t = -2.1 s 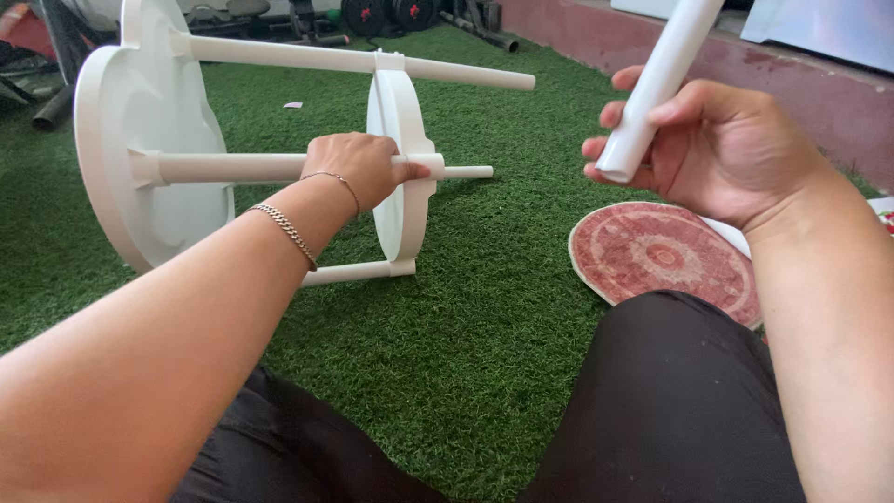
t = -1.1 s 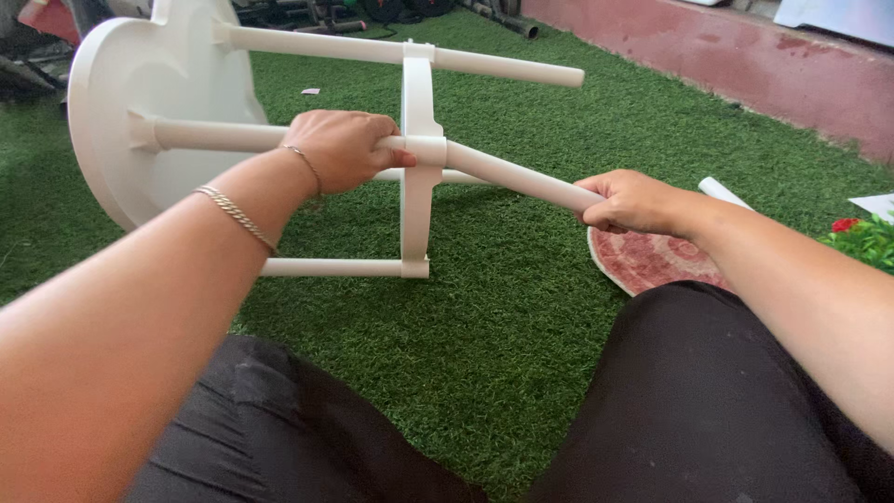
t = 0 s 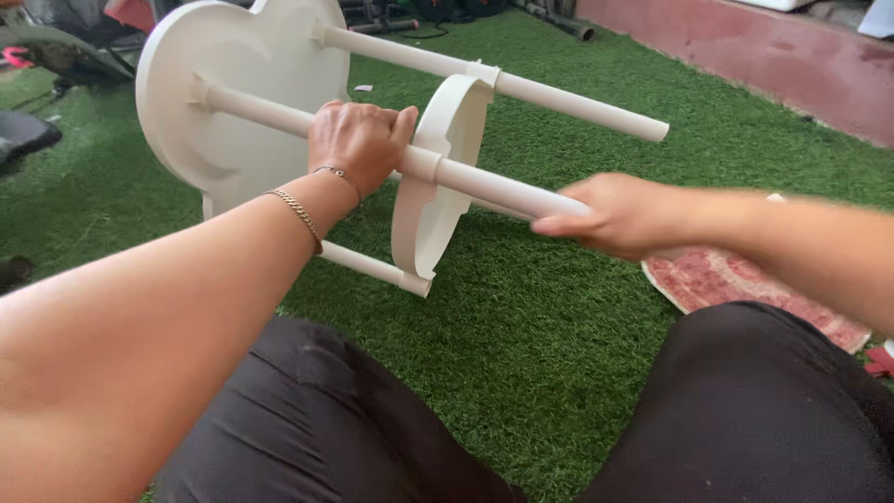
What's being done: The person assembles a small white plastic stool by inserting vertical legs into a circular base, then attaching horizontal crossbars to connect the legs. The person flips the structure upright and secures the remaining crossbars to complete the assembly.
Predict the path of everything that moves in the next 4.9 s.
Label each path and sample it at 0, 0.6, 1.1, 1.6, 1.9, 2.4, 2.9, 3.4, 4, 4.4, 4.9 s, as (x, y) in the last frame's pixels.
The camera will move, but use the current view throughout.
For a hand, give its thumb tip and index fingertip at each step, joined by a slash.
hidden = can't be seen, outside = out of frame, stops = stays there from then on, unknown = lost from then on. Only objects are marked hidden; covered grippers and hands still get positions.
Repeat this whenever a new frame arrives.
white plastic stool with round shelf: (356, 140) (351, 146) (343, 136) (339, 121) (350, 114) (352, 102) (353, 96) (381, 127) (381, 119) stops
white plastic leg tube: (531, 200) (517, 197) (534, 181) (524, 36) (543, 40) outside hidden hidden (587, 64) (576, 70) (587, 69)
white plastic leg tube: (775, 198) (775, 198) (775, 198) (775, 198) (775, 198) (775, 198) (775, 198) (791, 233) (735, 185) (717, 149) (558, 194)
left hand: (405, 108)/(390, 145) (397, 116)/(382, 151) (385, 104)/(371, 107) (409, 239)/(373, 208) (406, 233)/(375, 193) (415, 208)/(378, 182) (421, 145)/(386, 111) (435, 153)/(405, 105) (450, 142)/(420, 78) (437, 143)/(435, 110) (426, 152)/(423, 117)
right hand: (525, 219)/(560, 229) (503, 227)/(518, 221) (504, 203)/(540, 203) (491, 61)/(520, 74) (515, 54)/(532, 70) outside/(534, 23) outside/(671, 7) (791, 266)/(823, 257) (780, 212)/(735, 221) (793, 185)/(715, 189) (580, 196)/(564, 214)

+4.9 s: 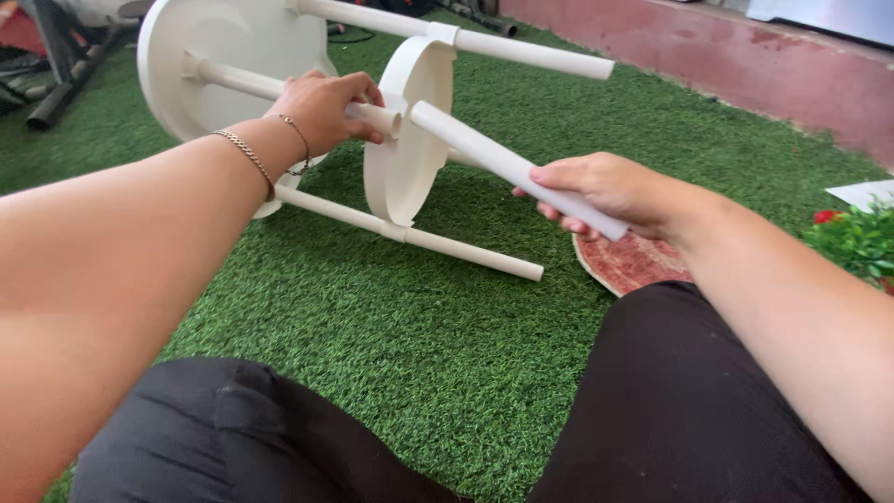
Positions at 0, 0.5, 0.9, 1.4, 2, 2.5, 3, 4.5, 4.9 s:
white plastic stool with round shelf: (332, 105) (336, 119) (336, 125) (341, 125) (337, 122) (336, 122) (329, 121) (342, 123) (345, 58)
white plastic leg tube: (534, 54) (534, 66) (530, 72) (536, 78) (531, 78) (527, 76) (523, 76) (522, 89) (490, 35)
white plastic leg tube: (517, 170) (470, 171) (488, 158) (485, 165) (463, 151) (477, 161) (467, 157) (460, 163) (516, 130)
left hand: (378, 142)/(372, 107) (380, 141)/(376, 107) (377, 144)/(376, 111) (378, 142)/(377, 110) (376, 142)/(373, 108) (376, 146)/(373, 113) (373, 146)/(370, 110) (379, 146)/(379, 111) (304, 115)/(285, 138)
right hand: (536, 178)/(522, 197) (501, 189)/(511, 210) (505, 153)/(529, 189) (481, 141)/(507, 186) (441, 163)/(496, 184) (443, 145)/(482, 181) (419, 153)/(466, 170) (404, 155)/(413, 153) (461, 88)/(471, 97)

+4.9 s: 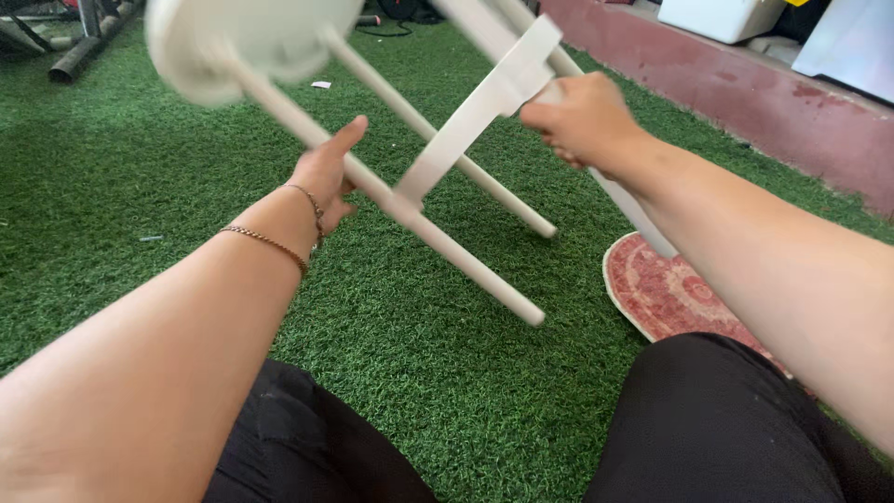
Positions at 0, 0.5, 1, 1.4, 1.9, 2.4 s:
white plastic stool with round shelf: (412, 70) (438, 63) (460, 93) (464, 98) (462, 99) (464, 106)
white plastic leg tube: (567, 66) (506, 159) (495, 191) (497, 195) (498, 201) (502, 203)
white plastic leg tube: (608, 179) (536, 210) (534, 238) (547, 244) stops
left hand: (360, 122)/(333, 140) (348, 91)/outside (409, 182)/(323, 109) (374, 228)/(358, 181) (375, 258)/(367, 239) (372, 274)/(365, 260)
right hand: (529, 116)/(537, 126) (524, 143)/(520, 159) (526, 194)/(526, 199) (531, 225)/(543, 211) (532, 266)/(538, 245) (546, 279)/(556, 258)

